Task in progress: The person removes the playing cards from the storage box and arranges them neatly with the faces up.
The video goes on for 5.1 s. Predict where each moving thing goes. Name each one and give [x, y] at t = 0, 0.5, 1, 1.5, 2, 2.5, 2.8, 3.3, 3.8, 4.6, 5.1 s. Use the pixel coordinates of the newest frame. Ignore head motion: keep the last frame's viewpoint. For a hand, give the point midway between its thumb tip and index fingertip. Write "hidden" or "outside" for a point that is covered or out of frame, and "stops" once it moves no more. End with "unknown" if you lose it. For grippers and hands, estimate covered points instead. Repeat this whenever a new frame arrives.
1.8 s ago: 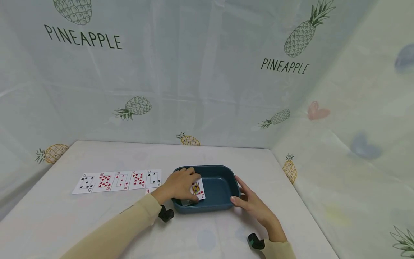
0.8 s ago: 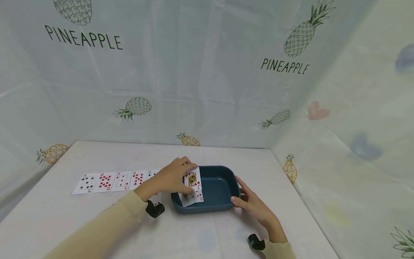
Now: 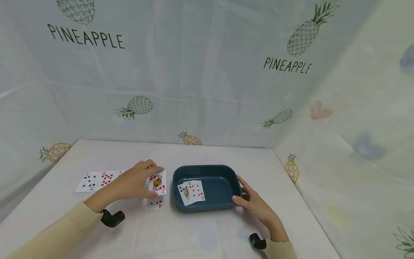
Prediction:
jack of hearts card: [157, 183] [144, 195] [137, 200] stops
left hand: [160, 185] [145, 197] [138, 202] [137, 203] [138, 204] [137, 204] [140, 198] [164, 179] [191, 186] [197, 194] [200, 195]

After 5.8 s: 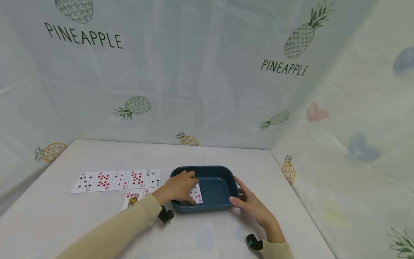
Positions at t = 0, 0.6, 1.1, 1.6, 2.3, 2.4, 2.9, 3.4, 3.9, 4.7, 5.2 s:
six of diamonds card: [196, 194] [197, 192] [197, 187] [191, 180] [167, 181] [162, 183] [140, 190] [122, 199] [114, 203] stops
left hand: [198, 196] [200, 193] [200, 188] [195, 182] [171, 182] [166, 183] [144, 192] [125, 201] [116, 208] stops

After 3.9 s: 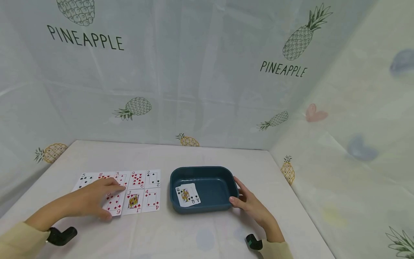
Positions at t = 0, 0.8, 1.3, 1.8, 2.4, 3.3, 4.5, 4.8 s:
left hand: [117, 208] [116, 210] [117, 209] [118, 209] [128, 195] [180, 184] [194, 198] [195, 196]

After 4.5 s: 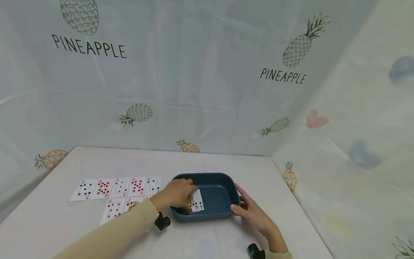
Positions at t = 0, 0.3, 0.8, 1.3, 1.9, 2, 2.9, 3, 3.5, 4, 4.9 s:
queen of clubs card: [191, 201] [192, 202] [192, 198] [193, 196] [182, 185] [176, 184] [124, 191] [119, 193] [100, 202] [92, 208] [90, 213]
left hand: [194, 204] [195, 203] [196, 199] [197, 197] [185, 186] [180, 185] [128, 194] [123, 197] [103, 206] [93, 212] [93, 217]

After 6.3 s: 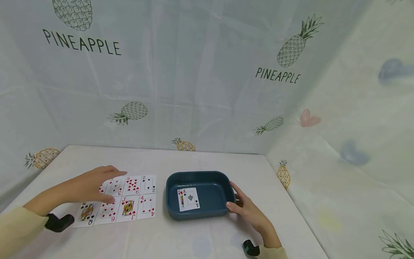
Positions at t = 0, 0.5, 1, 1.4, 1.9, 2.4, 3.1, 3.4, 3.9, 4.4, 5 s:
ace of spades card: [191, 198] [191, 198] [191, 198] [191, 198] [192, 199] [192, 200] [192, 198] [193, 198] [194, 196] [192, 189] [170, 183]
left hand: [119, 191] [159, 184] [186, 195] [191, 199] [193, 202] [193, 203] [195, 201] [196, 200] [197, 198] [196, 192] [173, 185]

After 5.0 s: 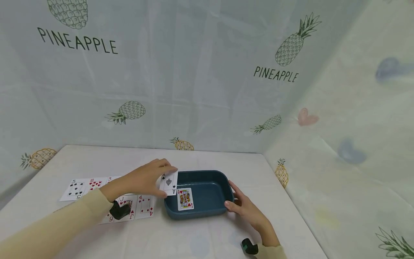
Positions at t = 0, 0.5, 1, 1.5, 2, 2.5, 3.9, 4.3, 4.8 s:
ace of spades card: [169, 183] [146, 186] [120, 191] [89, 200] [65, 209] [62, 214] [64, 219] stops
left hand: [171, 185] [148, 188] [120, 195] [89, 205] [65, 214] [60, 219] [107, 191] [135, 184] [165, 186]

